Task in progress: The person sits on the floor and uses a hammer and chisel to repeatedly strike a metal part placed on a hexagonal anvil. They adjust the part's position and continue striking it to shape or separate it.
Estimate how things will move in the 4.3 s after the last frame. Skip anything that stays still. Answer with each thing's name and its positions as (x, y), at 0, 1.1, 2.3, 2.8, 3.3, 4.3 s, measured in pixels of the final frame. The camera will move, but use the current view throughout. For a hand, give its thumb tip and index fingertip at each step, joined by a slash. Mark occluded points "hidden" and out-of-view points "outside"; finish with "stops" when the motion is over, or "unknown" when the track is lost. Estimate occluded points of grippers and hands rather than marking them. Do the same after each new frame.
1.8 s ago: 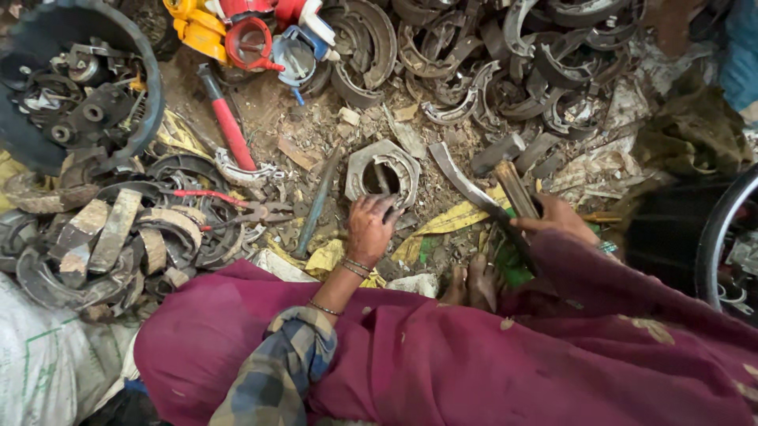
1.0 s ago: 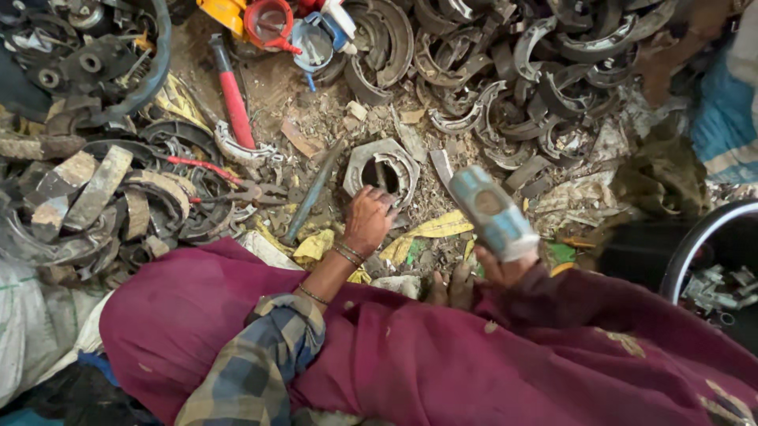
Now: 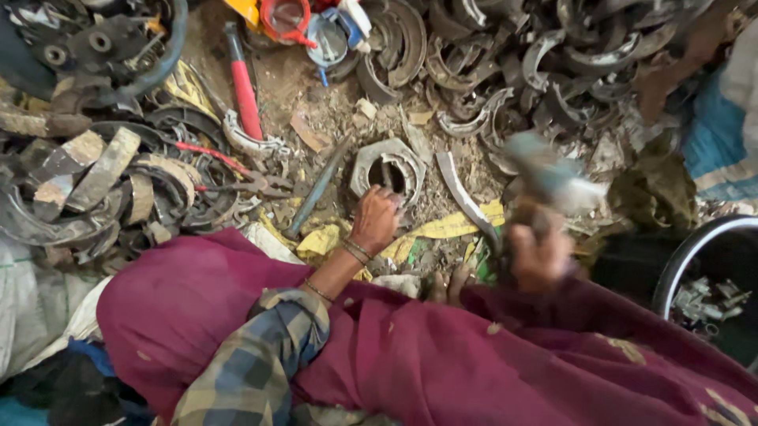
steel hammer with wooden handle: (540, 195) (469, 211) (443, 210) (466, 231) (472, 232) (474, 231)
left hand: (404, 214)/(400, 208) (399, 210)/(399, 204) (396, 212)/(395, 204) (411, 186)/(396, 180) (405, 162)/(398, 171) (410, 204)/(401, 184)
right hand: (526, 228)/(535, 215) (469, 236)/(481, 221) (454, 233)/(466, 221) (472, 247)/(470, 242) (479, 251)/(467, 249) (483, 246)/(466, 253)

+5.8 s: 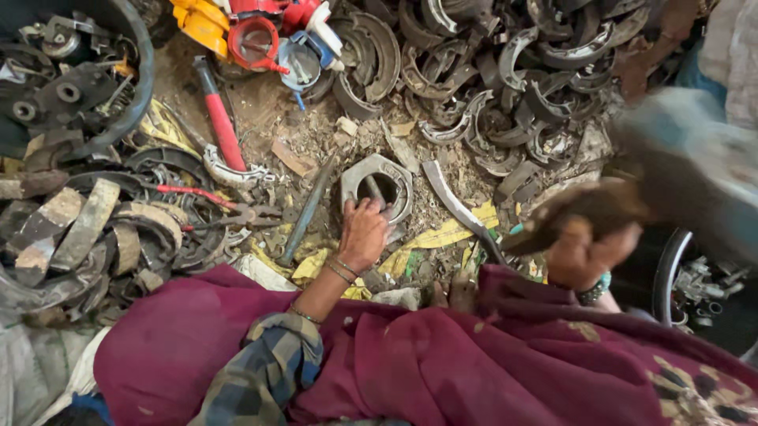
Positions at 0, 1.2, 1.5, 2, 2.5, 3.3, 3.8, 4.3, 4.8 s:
steel hammer with wooden handle: (640, 195) (567, 181) (486, 218) (650, 204) (538, 191) (648, 216) (508, 203) (454, 220) (527, 246)
right hand: (551, 281)/(582, 279) (516, 215)/(521, 185) (458, 233)/(464, 212) (553, 202)/(551, 182) (507, 222)/(520, 206) (554, 217)/(560, 194) (492, 233)/(496, 226) (456, 243)/(465, 234) (476, 241)/(484, 228)

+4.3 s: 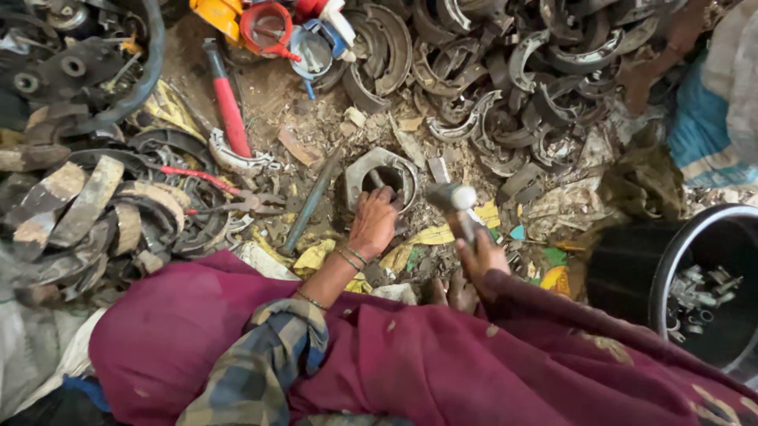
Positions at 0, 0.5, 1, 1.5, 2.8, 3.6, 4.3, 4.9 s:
steel hammer with wooden handle: (461, 217) (534, 245) (665, 234) (516, 212) (497, 188) (485, 209) (546, 214) (546, 214)
left hand: (389, 215)/(397, 205) (390, 216)/(396, 208) (397, 216)/(402, 202) (397, 216)/(403, 198) (386, 217)/(387, 218) (374, 223)/(375, 219) (394, 203)/(395, 174) (379, 172)/(384, 174)
right hand: (462, 240)/(471, 231) (483, 238)/(492, 226) (535, 234)/(544, 216) (511, 239)/(517, 228) (494, 220)/(497, 214) (489, 233)/(499, 225) (552, 221)/(562, 219) (480, 246)/(497, 224)

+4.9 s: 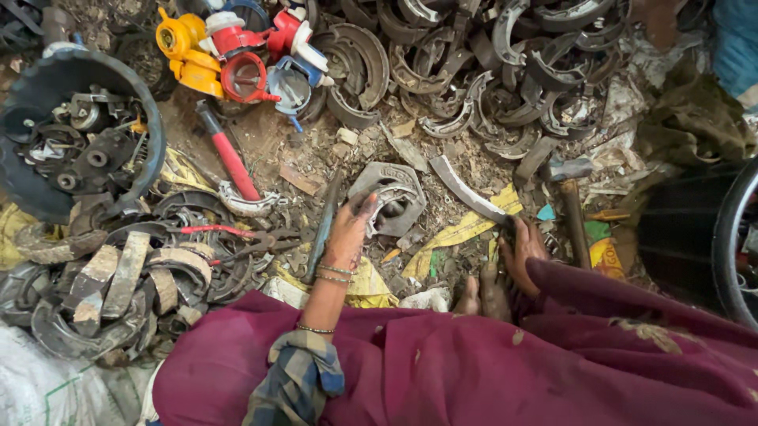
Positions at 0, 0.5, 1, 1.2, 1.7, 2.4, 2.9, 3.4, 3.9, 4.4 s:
curved machete blade with black handle: (480, 204) (480, 204) (476, 198) (477, 186) (475, 198) (449, 194) (447, 195) (449, 195) (441, 200) (480, 189)
curved metal brake shoe: (392, 201) (400, 211) (401, 210) (403, 210) (410, 212) (409, 215) (409, 217) (405, 214) (404, 213) (412, 212)
left hand: (374, 196)/(382, 194) (404, 222)/(389, 195) (399, 225)/(386, 205) (403, 226)/(389, 205) (404, 232)/(392, 208) (404, 232)/(390, 211) (401, 235)/(390, 212) (400, 231)/(388, 210) (401, 228)/(387, 212) (407, 227)/(390, 207)
right hand: (503, 243)/(517, 216) (506, 233)/(518, 216) (507, 228)/(519, 214) (502, 232)/(509, 221) (477, 233)/(477, 235) (469, 244)/(472, 233) (471, 234)/(472, 229) (468, 235)/(471, 229) (471, 246)/(482, 242) (498, 234)/(506, 227)

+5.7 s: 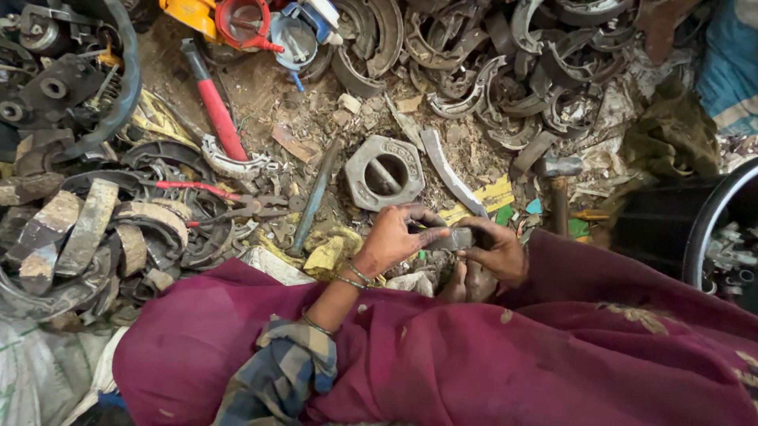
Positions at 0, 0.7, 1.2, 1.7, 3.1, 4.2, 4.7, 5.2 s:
curved machete blade with black handle: (457, 187) (457, 187) (457, 187) (457, 187) (459, 186) (523, 187) (555, 208) (558, 183)
curved metal brake shoe: (448, 238) (448, 229) (400, 186) (397, 192) (399, 192) (404, 196) (405, 196) (409, 187)
left hand: (445, 236)/(437, 226) (438, 248)/(440, 211) (394, 202)/(383, 177) (390, 212)/(380, 176) (391, 211)/(381, 182) (399, 215)/(388, 194) (389, 210)/(388, 191) (400, 217)/(401, 200)
right hand: (461, 254)/(459, 225) (463, 246)/(464, 217) (457, 245)/(454, 228) (450, 258)/(445, 245) (485, 235)/(491, 219) (470, 226)/(476, 219) (478, 222)/(485, 215) (496, 220)/(502, 211)

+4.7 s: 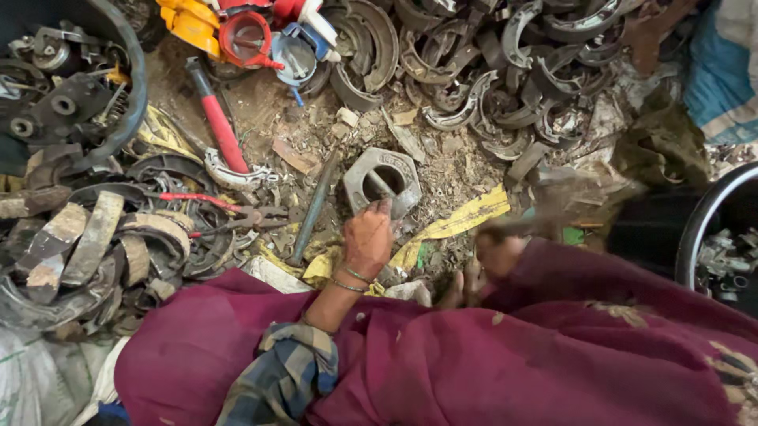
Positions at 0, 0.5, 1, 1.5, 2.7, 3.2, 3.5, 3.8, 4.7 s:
curved machete blade with black handle: (547, 215) (549, 191) (486, 182) (494, 180) (433, 182) (435, 183) (444, 187) (439, 194) (439, 195)
curved metal brake shoe: (402, 205) (406, 196) (409, 194) (408, 194) (408, 196) (410, 196) (406, 194) (381, 184) (385, 186)
left hand: (387, 218)/(385, 200) (397, 225)/(398, 208) (404, 223)/(402, 205) (413, 226)/(406, 207) (411, 227)/(406, 214) (414, 226)/(409, 210) (402, 209)/(393, 196) (377, 195)/(364, 182) (388, 202)/(377, 175)
right hand: (473, 230)/(480, 223) (491, 228)/(496, 219) (468, 241)/(471, 235) (465, 232)/(471, 225) (447, 232)/(454, 226) (448, 235)/(458, 228) (455, 241)/(464, 234) (453, 247)/(461, 241) (453, 247)/(462, 238)

